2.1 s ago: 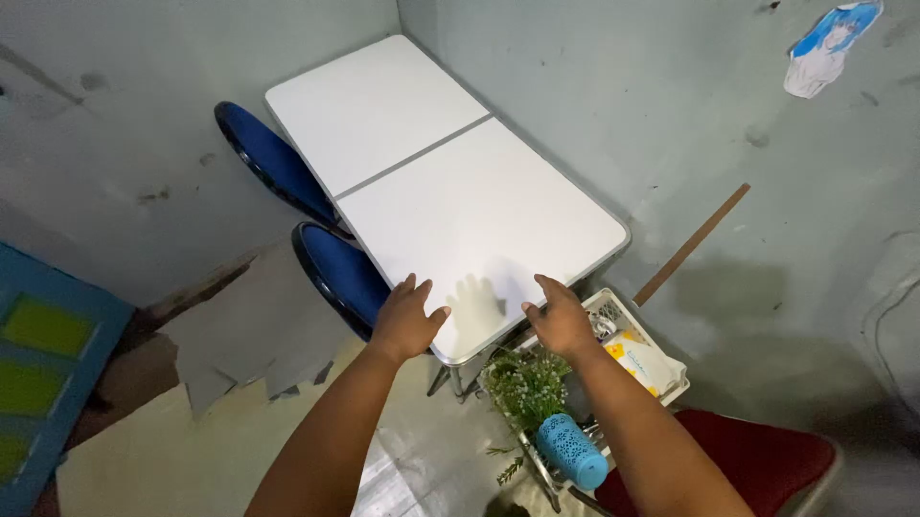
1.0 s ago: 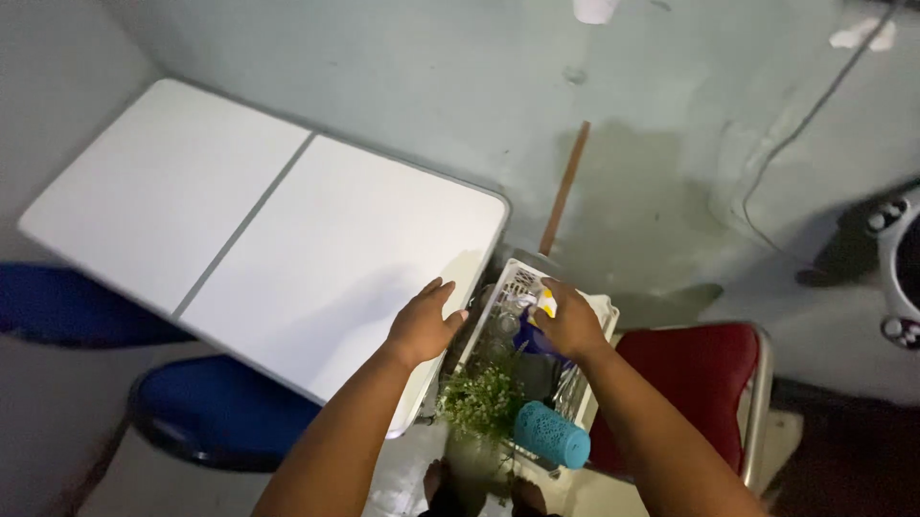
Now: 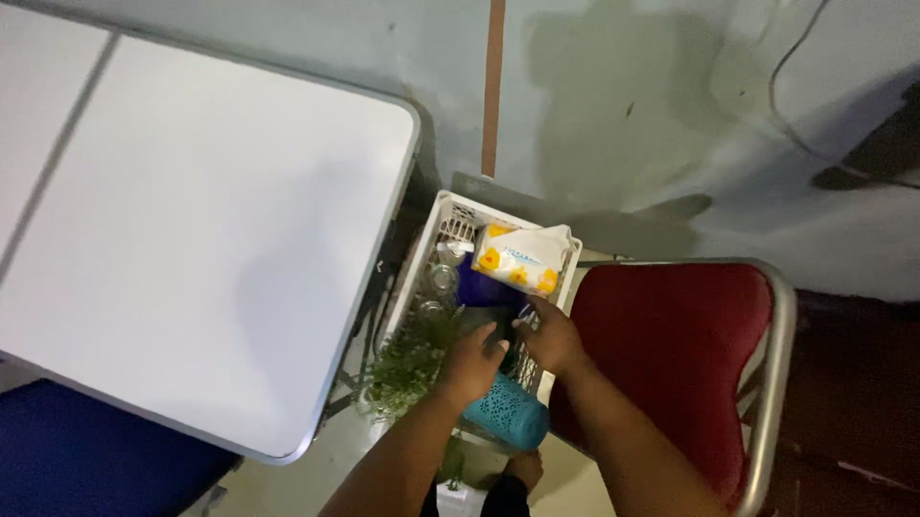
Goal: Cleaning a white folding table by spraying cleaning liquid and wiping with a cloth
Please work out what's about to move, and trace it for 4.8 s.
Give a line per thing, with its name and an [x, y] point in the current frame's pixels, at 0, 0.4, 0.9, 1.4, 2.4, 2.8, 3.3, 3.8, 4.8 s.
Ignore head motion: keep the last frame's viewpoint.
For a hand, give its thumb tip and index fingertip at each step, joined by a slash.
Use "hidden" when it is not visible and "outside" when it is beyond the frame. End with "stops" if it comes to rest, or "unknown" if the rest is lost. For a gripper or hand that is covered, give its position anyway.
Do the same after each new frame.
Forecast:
dark grey folded cloth: [489, 326] [489, 326] [497, 337] [507, 329] [390, 325] [299, 320] [253, 306] [229, 298] [238, 317]
left hand: [507, 341]/[495, 327] [488, 320]/[488, 328] [488, 337]/[481, 333] [501, 340]/[495, 336] [355, 339]/[352, 311] [213, 314]/[224, 314] [174, 324]/[159, 313] [168, 315]/[157, 293] [328, 252]/[303, 213]
right hand: [522, 319]/[525, 297] [506, 320]/[512, 310] [493, 322]/[509, 312] [515, 329]/[516, 317] [412, 271]/[423, 247] [279, 280]/[284, 259] [240, 291]/[264, 241] [226, 289]/[255, 236] [385, 257]/[399, 200]

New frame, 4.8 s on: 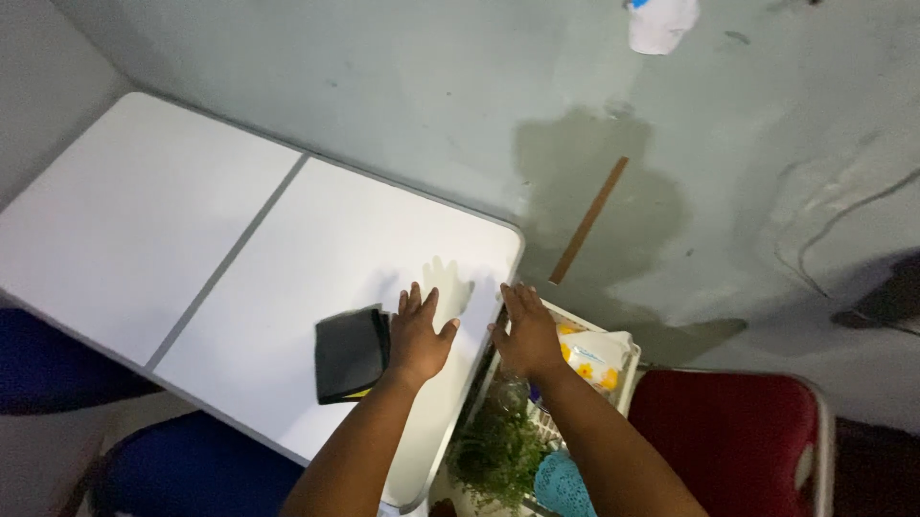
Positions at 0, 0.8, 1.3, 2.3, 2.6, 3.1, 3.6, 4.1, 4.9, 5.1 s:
clear spray bottle with white trigger: [551, 316] [551, 316] [557, 323] [578, 332] [601, 335] [578, 371] [507, 426] [444, 395] [510, 433] [507, 405]
left hand: [457, 319]/[435, 291] [549, 328]/[538, 308] [551, 338]/[541, 315] [551, 339]/[560, 323] [564, 346]/[565, 313] [554, 380]/[539, 331] [510, 424]/[498, 354] [471, 391]/[425, 353] [525, 435]/[498, 388] [527, 417]/[483, 380]
right hand: [490, 325]/[501, 285] [586, 346]/[596, 313] [560, 341]/[562, 319] [578, 344]/[566, 327] [597, 330]/[587, 320] [573, 330]/[562, 314] [522, 330]/[505, 294] [431, 356]/[440, 316] [497, 346]/[505, 305] [497, 346]/[512, 300]

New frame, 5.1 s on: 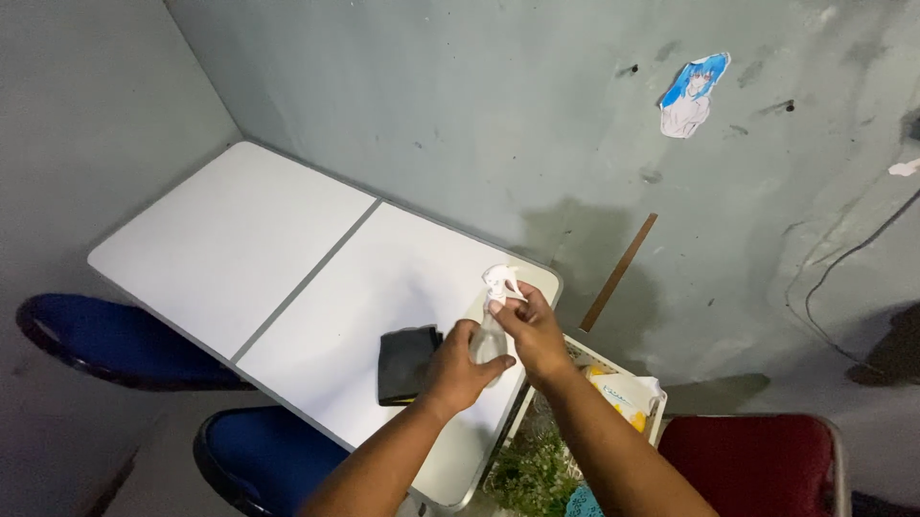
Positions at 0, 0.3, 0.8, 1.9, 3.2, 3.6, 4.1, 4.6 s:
dark grey folded cloth: [408, 365] [408, 365] [408, 365] [412, 354] [369, 354] [377, 355] [377, 358] [375, 366]
clear spray bottle with white trigger: [493, 326] [510, 327] [551, 367] [467, 377] [439, 417] [425, 411] [406, 406] [396, 405]
left hand: [508, 359]/[482, 336] [520, 358]/[485, 334] [509, 392]/[492, 366] [394, 380]/[393, 355] [343, 416]/[364, 366] [339, 431]/[366, 366] [351, 395]/[364, 367] [369, 379]/[388, 351]
right hand: [494, 307]/[508, 286] [505, 321]/[540, 279] [538, 335]/[542, 311] [452, 331]/[461, 339] [428, 379]/[441, 368] [422, 372]/[434, 365] [408, 371]/[418, 368] [394, 368]/[404, 372]

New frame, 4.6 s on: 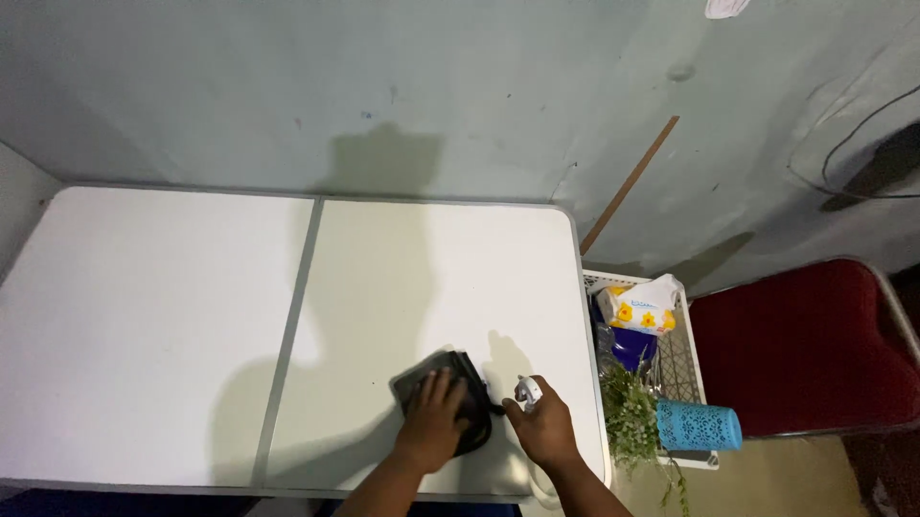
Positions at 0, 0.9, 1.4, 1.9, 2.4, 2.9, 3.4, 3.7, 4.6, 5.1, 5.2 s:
dark grey folded cloth: [443, 401] [384, 398] [384, 399] [384, 397] [383, 399] [384, 401] [386, 401] [410, 393] [432, 382] [419, 377] [422, 379]
clear spray bottle with white trigger: [536, 438] [542, 452] [570, 483] [518, 469] [577, 422] [581, 439] [596, 460] [611, 451] [496, 389] [354, 366] [352, 368]
left hand: [466, 423]/[464, 382] [407, 406]/[393, 368] [408, 405]/[391, 367] [408, 403]/[392, 365] [405, 406]/[390, 369] [407, 409]/[391, 370] [407, 408]/[392, 369] [429, 406]/[422, 366] [510, 423]/[503, 382] [380, 378]/[344, 354] [377, 377]/[342, 355]
right hand: [506, 401]/[518, 399] [505, 416]/[523, 418] [537, 445]/[552, 451] [481, 440]/[499, 447] [542, 379]/[562, 383] [548, 397]/[563, 390] [566, 424]/[577, 421] [589, 413]/[597, 403] [494, 372]/[501, 336] [396, 398]/[408, 351] [386, 408]/[394, 357]

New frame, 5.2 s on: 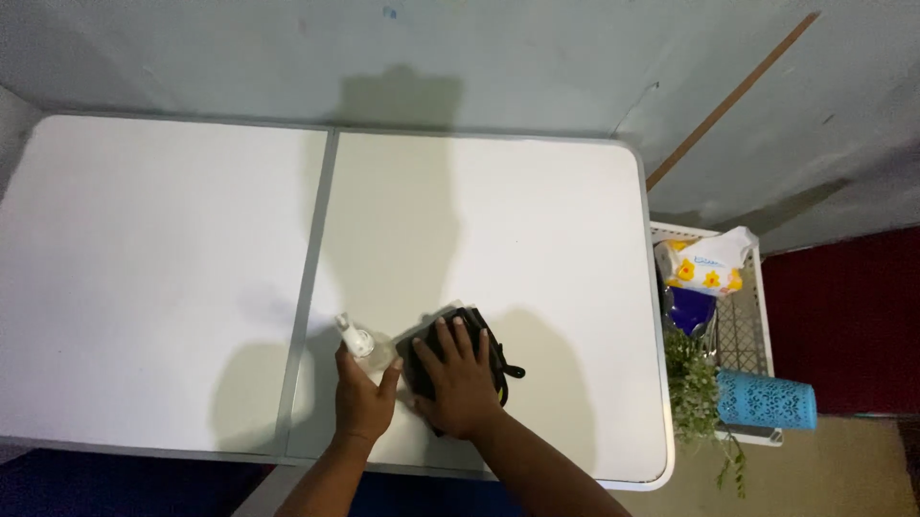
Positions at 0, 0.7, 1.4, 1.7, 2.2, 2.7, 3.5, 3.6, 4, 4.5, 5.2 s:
dark grey folded cloth: [453, 368] [559, 339] [549, 390] [604, 333] [545, 422] [485, 339] [462, 399] [484, 383] [562, 339] [575, 335] [532, 305]
clear spray bottle with white trigger: [367, 352] [371, 351] [381, 332] [383, 329] [386, 322] [380, 327] [395, 320] [391, 319] [386, 321] [387, 318] [372, 311]
left hand: [398, 363]/[353, 336] [407, 360]/[360, 329] [418, 347]/[380, 338] [422, 345]/[380, 326] [420, 340]/[381, 331] [413, 346]/[376, 321] [421, 341]/[386, 310] [421, 338]/[380, 310] [417, 340]/[378, 315] [420, 340]/[378, 310] [406, 334]/[368, 311]
right hand: [410, 399]/[417, 340] [536, 355]/[534, 311] [529, 421]/[517, 376] [564, 339]/[573, 296] [528, 479]/[511, 425] [456, 352]/[461, 307] [437, 417]/[424, 386] [465, 415]/[459, 373] [530, 335]/[544, 300] [551, 347]/[563, 306] [515, 328]/[508, 284]

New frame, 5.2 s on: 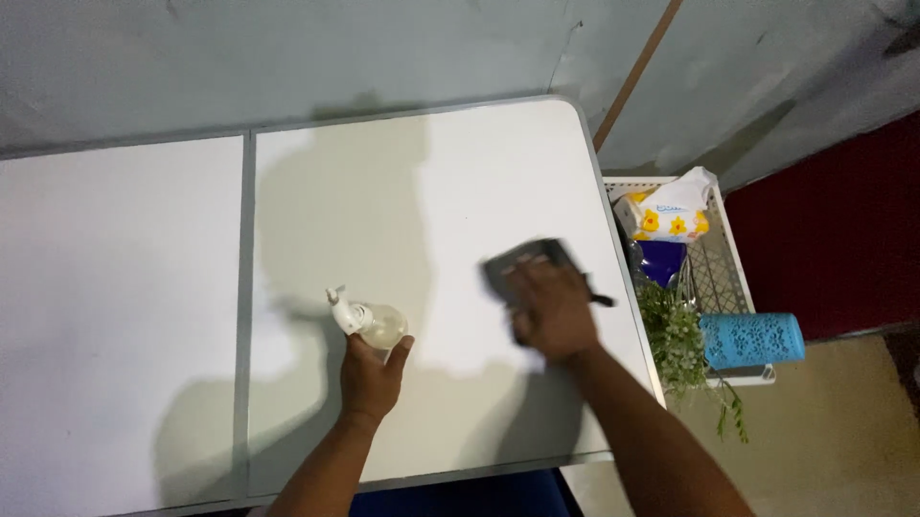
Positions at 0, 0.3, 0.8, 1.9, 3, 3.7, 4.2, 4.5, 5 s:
dark grey folded cloth: [535, 290] [580, 296] [564, 299] [560, 263] [553, 214] [534, 151] [559, 217] [569, 286] [588, 347]
clear spray bottle with white trigger: [371, 322] [362, 320] [363, 298] [370, 278] [368, 314] [371, 334] [361, 278] [365, 285] [349, 275]
left hand: [409, 340]/[367, 323] [401, 337]/[358, 324] [400, 311]/[340, 284] [414, 295]/[367, 284] [414, 318]/[386, 318] [416, 335]/[383, 310] [415, 294]/[350, 292] [403, 296]/[362, 286] [402, 294]/[351, 282]
right hand: [520, 317]/[507, 272] [553, 315]/[557, 266] [535, 320]/[538, 271] [525, 275]/[536, 238] [520, 228]/[527, 188] [505, 165]/[512, 127] [525, 232]/[536, 189] [536, 309]/[546, 261] [549, 368]/[557, 317]

